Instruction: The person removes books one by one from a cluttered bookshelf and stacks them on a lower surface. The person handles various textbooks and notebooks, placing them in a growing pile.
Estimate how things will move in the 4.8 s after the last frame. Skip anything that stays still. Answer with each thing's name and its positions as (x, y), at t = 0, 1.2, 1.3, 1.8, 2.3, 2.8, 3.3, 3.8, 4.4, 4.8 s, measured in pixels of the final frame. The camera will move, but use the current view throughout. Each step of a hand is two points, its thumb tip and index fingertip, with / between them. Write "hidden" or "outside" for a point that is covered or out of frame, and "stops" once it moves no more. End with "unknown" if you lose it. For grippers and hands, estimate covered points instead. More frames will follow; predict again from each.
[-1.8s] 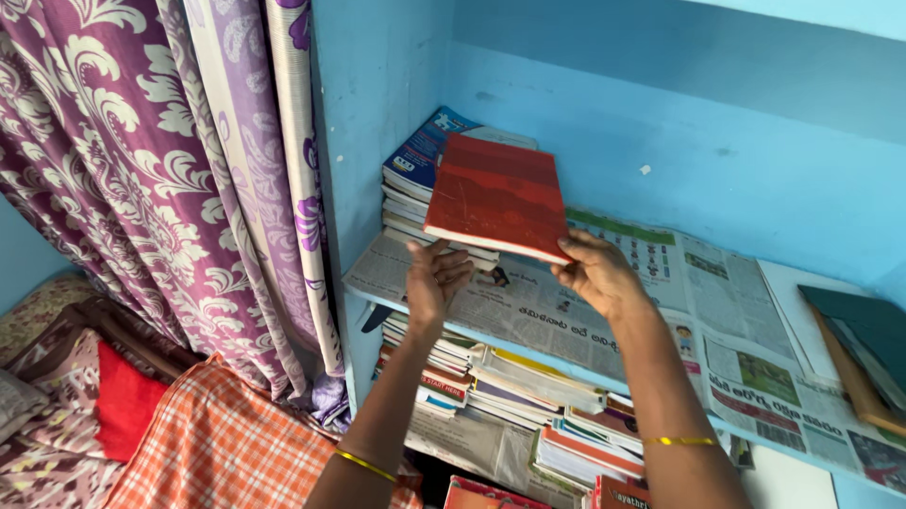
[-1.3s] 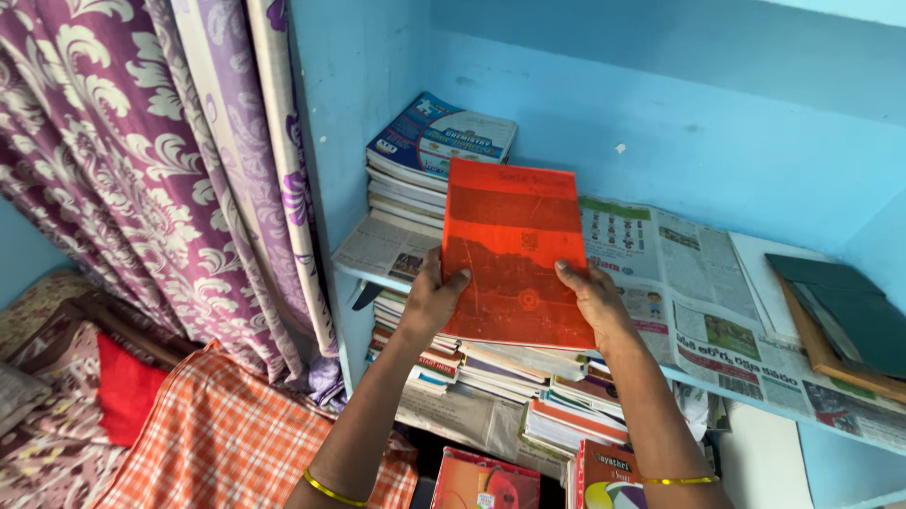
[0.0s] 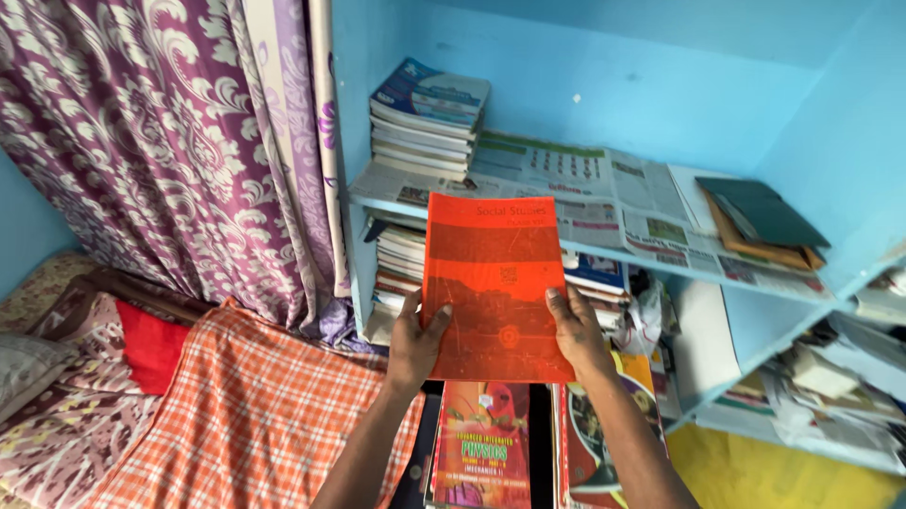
red Social Studies book: (495, 284) (483, 422) (482, 421) (479, 386) stops
left hand: (446, 306)/(442, 291) (456, 424)/(443, 413) (456, 425)/(442, 414) (457, 448)/(459, 407) (470, 442)/(461, 399) (463, 401)/(464, 358) (488, 294)/(487, 250) (467, 217)/(466, 196) (471, 209)/(465, 198) (473, 209)/(468, 199)
right hand: (551, 289)/(547, 273) (523, 443)/(523, 428) (520, 443)/(521, 426) (500, 445)/(501, 409) (481, 444)/(487, 397) (483, 398)/(477, 355) (504, 293)/(498, 252) (494, 237)/(490, 210) (469, 119)/(462, 113) (478, 123)/(463, 116)

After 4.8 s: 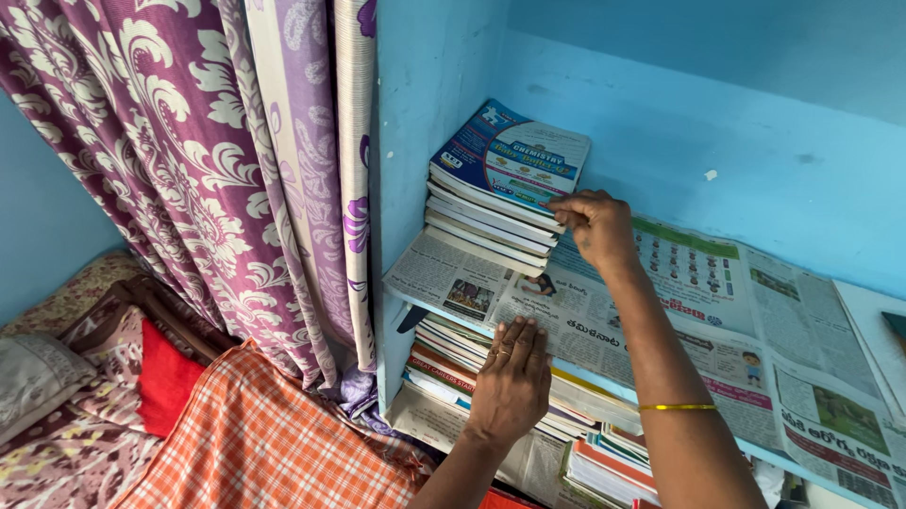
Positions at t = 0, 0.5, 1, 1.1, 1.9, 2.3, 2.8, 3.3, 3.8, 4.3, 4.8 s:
blue and white Chemistry book: (511, 156) (519, 173) (532, 197) (544, 225) (563, 398) (577, 452) outside outside outside outside outside
left hand: (546, 356)/(540, 332) (543, 354)/(539, 331) (554, 359)/(539, 334) (508, 327)/(522, 328) (484, 402)/(495, 406) (487, 440)/(500, 440) (477, 493)/(489, 503) outside outside outside outside
right hand: (570, 216)/(552, 205) (585, 232)/(575, 223) (582, 248)/(571, 240) (599, 278)/(587, 266) (615, 396)/(608, 384) (623, 437)/(616, 423) outside outside outside outside outside

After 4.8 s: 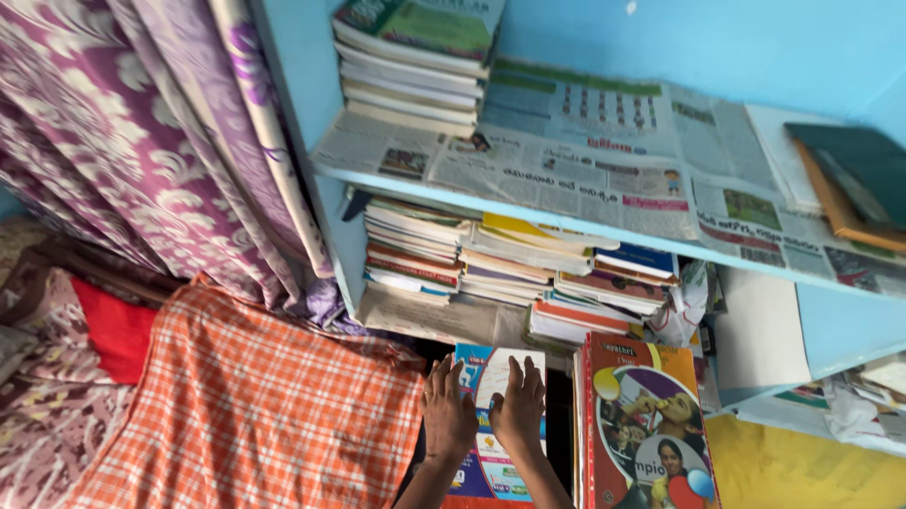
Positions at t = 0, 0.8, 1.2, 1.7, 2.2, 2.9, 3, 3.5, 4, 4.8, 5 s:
green and white Maths-2B book: (422, 21) (422, 21) (422, 21) (422, 21) (422, 21) (469, 72) (469, 69) (482, 89) (496, 63) (498, 57) (482, 73)
left hand: (465, 394)/(455, 360) (469, 266)/(454, 218) (472, 206)/(468, 153) (414, 114)/(408, 82) (418, 120)/(412, 89) (350, 100)/(399, 91) (376, 89)/(419, 111) (411, 121)/(424, 109) (439, 144)/(430, 111) (433, 130)/(429, 115) (425, 165)/(419, 145)
right hand: (498, 398)/(515, 359) (491, 261)/(505, 207) (497, 212)/(508, 168) (489, 173)/(500, 145) (484, 61)/(469, 47) (588, 94)/(556, 96) (557, 90)/(527, 99) (537, 119)/(530, 113) (528, 135)/(531, 124) (539, 127)/(534, 121) (543, 134)/(538, 137)

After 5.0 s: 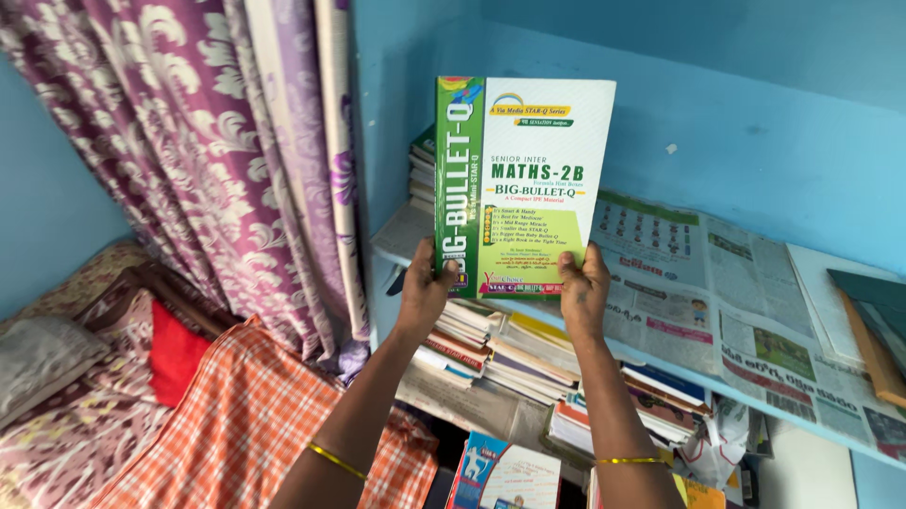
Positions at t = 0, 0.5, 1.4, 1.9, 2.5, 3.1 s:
green and white Maths-2B book: (520, 189) (485, 302) (508, 501) outside outside outside
left hand: (457, 263)/(454, 246) (389, 415)/(390, 378) outside outside outside outside/(482, 502)
right hand: (564, 250)/(561, 251) (536, 394)/(537, 391) outside outside outside outside

